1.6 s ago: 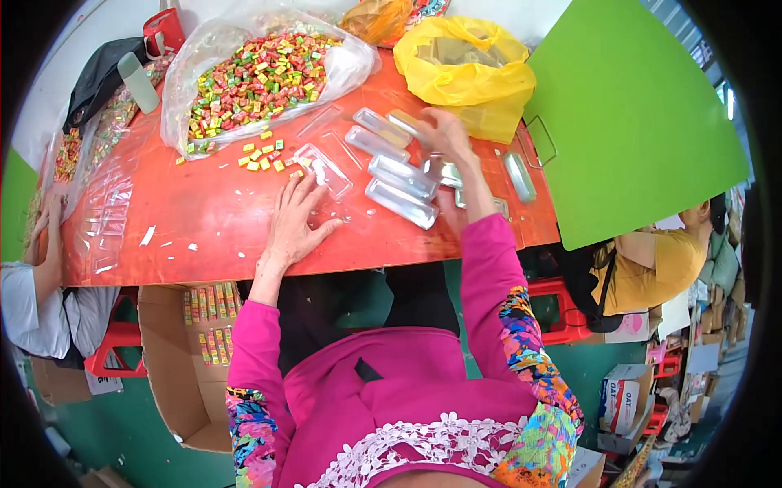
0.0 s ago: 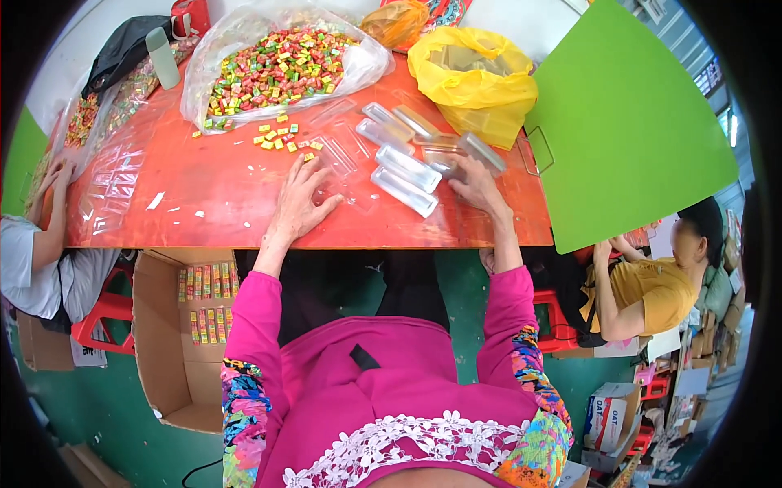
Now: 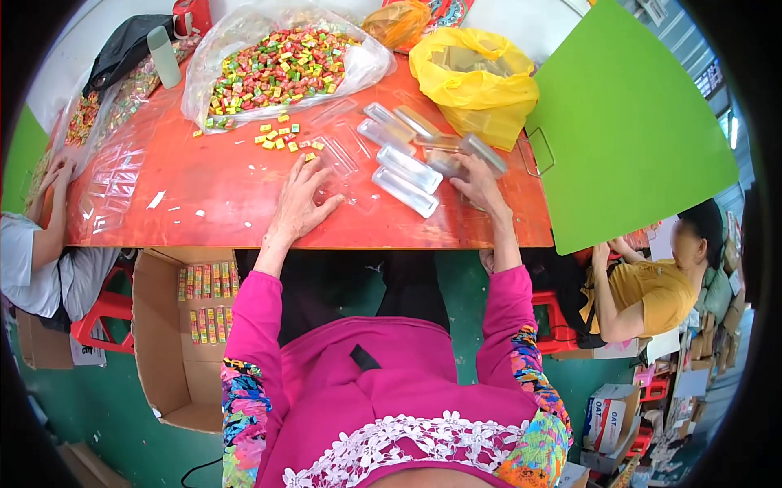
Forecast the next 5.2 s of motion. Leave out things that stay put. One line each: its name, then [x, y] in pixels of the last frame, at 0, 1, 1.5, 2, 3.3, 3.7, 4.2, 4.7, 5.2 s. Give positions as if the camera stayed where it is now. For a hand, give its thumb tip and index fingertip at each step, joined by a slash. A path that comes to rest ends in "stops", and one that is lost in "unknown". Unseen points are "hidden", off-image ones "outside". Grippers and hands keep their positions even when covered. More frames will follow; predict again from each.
stack of clear plastic trays: [404, 192] [404, 192] [371, 198] [212, 220] [203, 220] stops
stack of clear plastic trays: [408, 168] [435, 161] [433, 161] [432, 159] [392, 182] [392, 182] [317, 159] [243, 182] [243, 182]
stack of clear plastic trays: [445, 163] [460, 154] stops
stack of yellowish clear trays: [417, 122] [417, 122] [417, 122] [417, 122] [400, 103] [413, 110] stops
left hand: [339, 198]/[328, 170] [334, 194]/[326, 167] [324, 213]/[309, 184] [196, 206]/[192, 191] [200, 207]/[176, 196] stops
right hand: [454, 179]/[455, 156] [439, 176]/[445, 158] [380, 223]/[380, 194] [439, 175]/[443, 155] [401, 110]/[403, 100] [398, 155]/[402, 135] [323, 185]/[330, 149] [404, 195]/[388, 170] [497, 169]/[506, 153]

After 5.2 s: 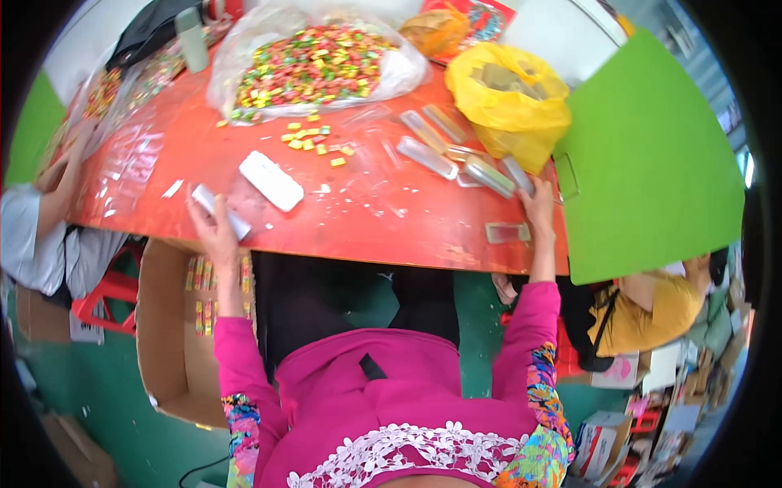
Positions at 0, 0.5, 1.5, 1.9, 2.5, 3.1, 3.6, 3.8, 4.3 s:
stack of clear plastic trays: [221, 212] [226, 210] [219, 212] [224, 212] [230, 210] [216, 208] [293, 228] [256, 214] [200, 175]
stack of clear plastic trays: [518, 177] [323, 155] [219, 128] stops
stack of clear plastic trays: [490, 176] [490, 176] [490, 176] [485, 175] [319, 146] [403, 170] [455, 204] [364, 198] [276, 171]
stack of clear plastic trays: [507, 232] [507, 232] [443, 193] [416, 191] stops
left hand: [216, 199]/[191, 184] [225, 197]/[197, 183] [213, 197]/[189, 184] [220, 198]/[194, 185] [214, 192]/[206, 186] [201, 196]/[196, 182] [295, 218]/[257, 183] [259, 198]/[218, 173] [263, 201]/[223, 171]
right hand: [519, 190]/[530, 176] [339, 175]/[348, 151] [440, 209]/[446, 192] [494, 193]/[501, 170] [329, 171]/[337, 148] [409, 205]/[424, 176] [455, 234]/[469, 211] [376, 226]/[389, 193] [296, 194]/[304, 166]

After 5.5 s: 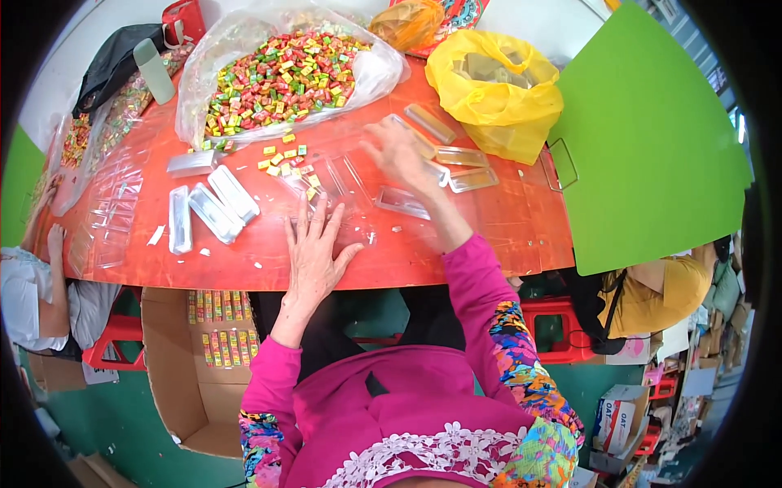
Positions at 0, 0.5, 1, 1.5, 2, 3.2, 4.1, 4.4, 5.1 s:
stack of clear plastic trays: [412, 137] [412, 137] [398, 151] [406, 163] stops
stack of yellowish clear trays: [430, 123] [430, 123] [414, 133] [428, 149] stops
thin stack of clear trays: [462, 156] [459, 171] [480, 182] [470, 183] [397, 256] [327, 273] [356, 308] [375, 295] [357, 274]
thin stack of clear trays: [473, 181] [473, 181] [473, 181] [474, 204] [477, 220] stops
left hand: [357, 246]/[340, 207] [354, 244]/[335, 206] [354, 242]/[333, 206] [347, 236]/[331, 204] [392, 278]/[373, 235] [338, 277]/[300, 233] [372, 325]/[341, 263] [384, 305]/[357, 248] [370, 276]/[338, 206]
right hand: [365, 145]/[370, 133] [454, 170]/[463, 163] [400, 159]/[409, 135] [484, 180]/[485, 175] [410, 255]/[403, 251] [385, 269]/[383, 249] [379, 331]/[375, 325] [390, 316]/[383, 312] [377, 288]/[370, 282]

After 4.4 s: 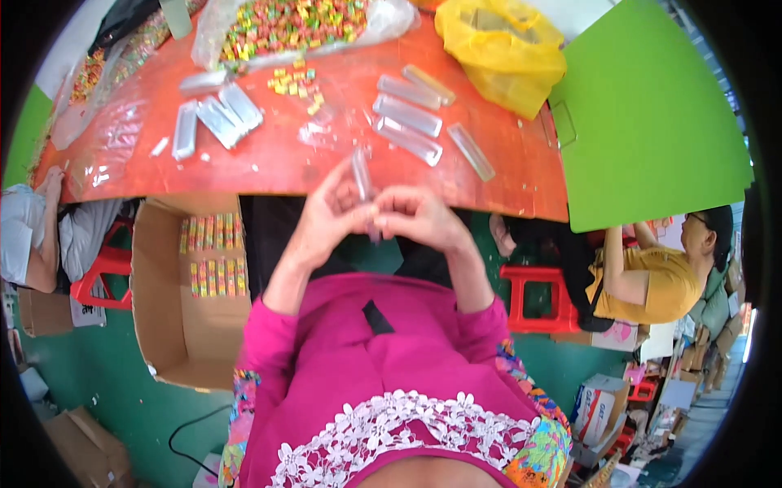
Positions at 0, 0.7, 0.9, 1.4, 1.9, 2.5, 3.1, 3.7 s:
thin stack of clear trays: [364, 192] [349, 152] [330, 142] [304, 189] [332, 191] [303, 172] [260, 192] [320, 197]
left hand: [373, 206]/[352, 156] [361, 161]/[338, 106] [348, 153]/[318, 97] [327, 199]/[303, 159] [342, 198]/[323, 162] [318, 181]/[296, 151] [267, 197]/[243, 166] [334, 215]/[319, 174]
right hand: [377, 220]/[371, 218] [367, 175]/[361, 173] [362, 160]/[354, 158] [342, 220]/[337, 214] [410, 107]/[407, 98] [408, 80]/[407, 69] [325, 318]/[316, 303] [355, 235]/[355, 219]

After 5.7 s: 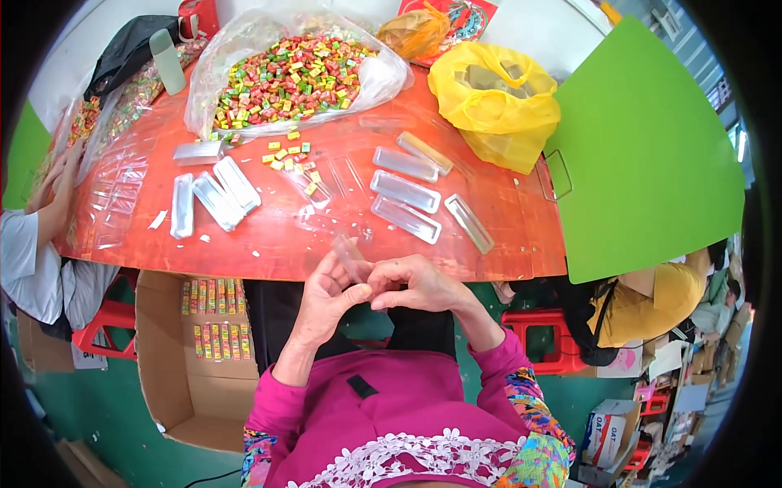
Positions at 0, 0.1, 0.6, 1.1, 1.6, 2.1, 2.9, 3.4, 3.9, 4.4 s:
thin stack of clear trays: [357, 268] [359, 269] [331, 275] [352, 254] [352, 274] [407, 271] hidden hidden hidden hidden
thin stack of clear trays: [468, 223] [468, 223] [468, 223] [468, 223] [468, 223] [468, 223] [465, 231] [390, 269] [386, 274] [383, 270]
left hand: [367, 285]/[350, 238] [368, 288]/[354, 241] [337, 285]/[321, 245] [368, 272]/[352, 227] [356, 282]/[344, 243] [385, 265]/[383, 237] [406, 311]/[408, 288] [403, 285]/[392, 247] [396, 290]/[383, 250] [386, 284]/[375, 244]
right hand: [375, 308]/[375, 296] [380, 302]/[378, 298] [439, 149]/[446, 148] [376, 293]/[376, 283] [443, 223]/[443, 218] [419, 276]/[418, 263] [468, 246]/[475, 236] [414, 296]/[414, 274] [409, 280]/[414, 272] [475, 239]/[479, 228]

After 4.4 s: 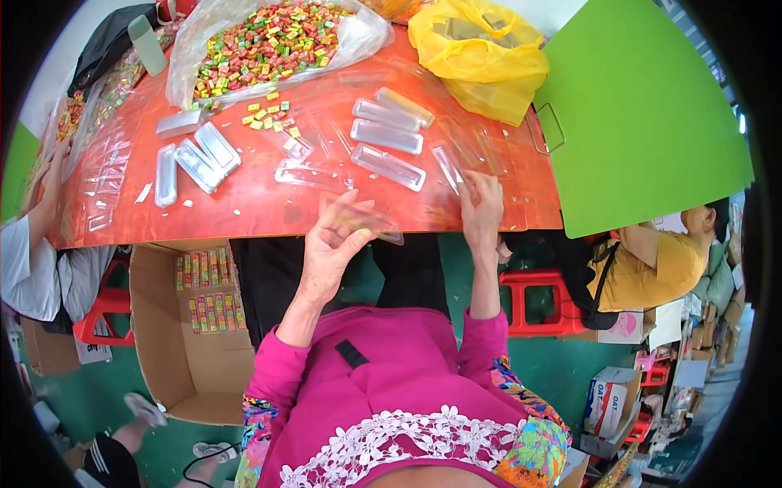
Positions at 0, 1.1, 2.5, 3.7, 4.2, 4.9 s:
stack of clear plastic trays: [389, 167] [389, 167] [389, 167] [320, 211] [310, 222] [296, 220]
stack of yellowish clear trays: [404, 106] [401, 106] [332, 197] [346, 206] [335, 222] [326, 223]
thin stack of clear trays: [362, 218] [297, 201] hidden hidden hidden hidden
left hand: [366, 232]/[353, 193] [296, 197]/[288, 169] [325, 209]/[324, 179] [356, 223]/[342, 199] [343, 235]/[327, 200] [332, 226]/[313, 198]
right hand: [461, 186]/[464, 174] [429, 118]/[431, 111] [380, 200]/[362, 202] [375, 226]/[373, 218] [365, 232]/[363, 221] [408, 196]/[410, 189]

